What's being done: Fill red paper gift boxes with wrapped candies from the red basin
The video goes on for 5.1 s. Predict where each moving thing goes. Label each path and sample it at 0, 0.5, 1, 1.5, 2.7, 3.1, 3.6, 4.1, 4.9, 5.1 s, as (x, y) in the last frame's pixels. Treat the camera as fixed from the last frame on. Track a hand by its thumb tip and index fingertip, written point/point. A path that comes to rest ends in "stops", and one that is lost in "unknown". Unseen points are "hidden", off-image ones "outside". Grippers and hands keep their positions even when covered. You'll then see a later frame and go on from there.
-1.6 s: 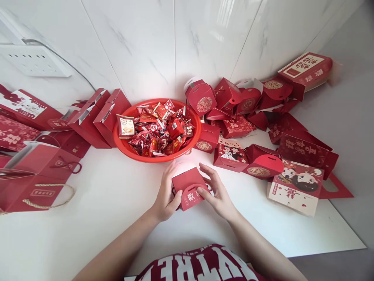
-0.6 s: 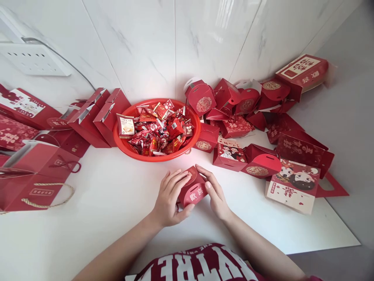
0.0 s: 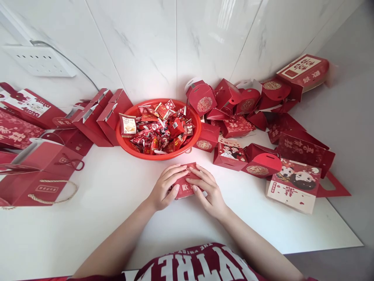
red gift box with Chinese lettering and cord handles: (185, 183) (189, 183) (186, 182) (181, 182) outside outside outside outside hidden hidden
red and cream box with cartoon couple: (294, 186) (294, 186) (294, 186) (294, 186) (294, 186) (294, 186) (294, 186) (294, 186) (290, 181) (286, 179)
left hand: (179, 185)/(188, 172) (179, 187)/(187, 170) (176, 182)/(185, 170) (171, 178)/(178, 164) (3, 243)/outside (12, 225)/outside unknown
right hand: (195, 187)/(187, 180) (200, 187)/(197, 174) (195, 183)/(186, 169) (185, 200)/(184, 177) (187, 217)/(175, 203) (189, 215)/(178, 204) (189, 216)/(178, 207) (198, 205)/(187, 195) (314, 171)/(317, 165) (286, 184)/(326, 183)

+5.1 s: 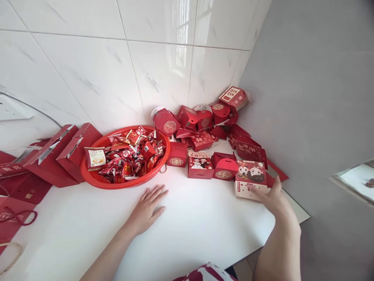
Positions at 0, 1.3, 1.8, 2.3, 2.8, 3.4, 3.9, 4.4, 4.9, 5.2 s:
red gift box with round gold emblem: (224, 167) (215, 144) (161, 218) (163, 208) (164, 208) (165, 207) (165, 208) (164, 211) (167, 219) (165, 210)
red and cream box with cartoon couple: (251, 180) hidden (234, 161) stops
left hand: (164, 207)/(169, 191) (159, 209)/(165, 200) (157, 221)/(162, 207) (146, 203)/(133, 220) (147, 204)/(142, 219) (149, 205)/(148, 207) (149, 208)/(151, 210) (149, 209)/(153, 212) (165, 237)/(161, 228) (163, 224)/(161, 228)
right hand: (250, 184)/(276, 176) (247, 169)/(241, 171) (183, 204)/(175, 210) (189, 200)/(178, 202) (177, 200)/(183, 205) (176, 199)/(177, 202) (176, 206)/(172, 217) (173, 218)/(166, 217) (174, 238)/(167, 221) (171, 221)/(169, 223)

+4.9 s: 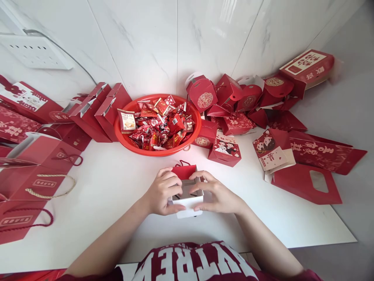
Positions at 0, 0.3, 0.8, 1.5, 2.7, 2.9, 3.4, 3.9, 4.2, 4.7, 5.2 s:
red gift box with round gold emblem: (186, 191) (185, 183) (187, 183) (190, 185) (182, 176) (181, 176) (179, 177) stops
dark red candy packet with white emblem: hidden hidden hidden hidden hidden hidden hidden hidden (158, 141) (180, 171) (176, 181)
left hand: (186, 207)/(181, 198) (184, 195)/(181, 197) (187, 198)/(174, 159) (189, 204)/(180, 164) (181, 196)/(169, 154) (181, 194)/(170, 154) (178, 198)/(170, 154) (178, 198)/(169, 154) (177, 198)/(169, 155) (179, 197)/(172, 156) (179, 197)/(172, 156)
right hand: (194, 211)/(189, 194) (193, 195)/(190, 196) (196, 193)/(189, 184) (190, 167)/(188, 170) (205, 146)/(198, 150) (205, 127)/(199, 129) (164, 143)/(154, 147) (166, 140)/(153, 142) (157, 140)/(153, 143) (184, 166)/(179, 170) (188, 173)/(187, 179)

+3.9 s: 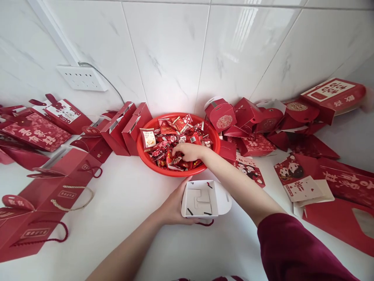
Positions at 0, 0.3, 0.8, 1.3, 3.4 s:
dark red candy packet with white emblem: hidden (177, 157) (205, 195) (198, 203) (193, 206)
left hand: (199, 224)/(191, 173) (199, 225)/(191, 174) (201, 224)/(194, 175) (201, 224)/(193, 175) (198, 230)/(194, 181)
right hand: (185, 157)/(172, 157) (177, 156)/(173, 160) (212, 191)/(206, 194) (211, 196)/(210, 203) (163, 151)/(165, 160)

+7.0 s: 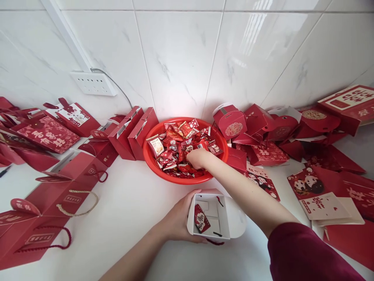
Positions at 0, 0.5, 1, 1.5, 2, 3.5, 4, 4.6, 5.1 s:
red candy packet with dark print: hidden hidden hidden hidden hidden hidden (196, 157) (213, 209) (207, 210)
left hand: (206, 250)/(203, 191) (206, 251)/(202, 190) (207, 250)/(203, 190) (205, 247)/(202, 190) (206, 247)/(202, 189) (207, 250)/(202, 188) (206, 251)/(203, 191) (213, 248)/(206, 191) (214, 250)/(207, 192)
right hand: (198, 167)/(191, 164) (192, 166)/(188, 165) (186, 159)/(184, 158) (181, 148)/(181, 147) (181, 144)/(183, 146) (194, 175)/(191, 169) (192, 165)/(192, 164) (221, 215)/(223, 217) (230, 224)/(230, 230)

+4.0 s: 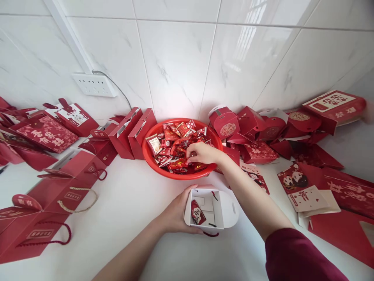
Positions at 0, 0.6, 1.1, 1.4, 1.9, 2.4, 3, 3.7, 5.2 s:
red gift box with round gold emblem: (205, 208) (207, 209) (207, 208) (206, 208) (199, 199) stops
red candy packet with dark print: (192, 155) (208, 201) (203, 203) stops
left hand: (202, 240)/(199, 186) (207, 236)/(202, 186) (209, 238)/(203, 187) (207, 236)/(202, 186) (199, 226)/(192, 181) stops
right hand: (189, 162)/(189, 162) (214, 205)/(216, 207) (222, 214)/(223, 219) (206, 178)/(200, 182) (182, 170)/(179, 162) (199, 138)/(197, 129) (175, 174)/(173, 172) (171, 162)/(166, 166) (176, 157)/(174, 156)

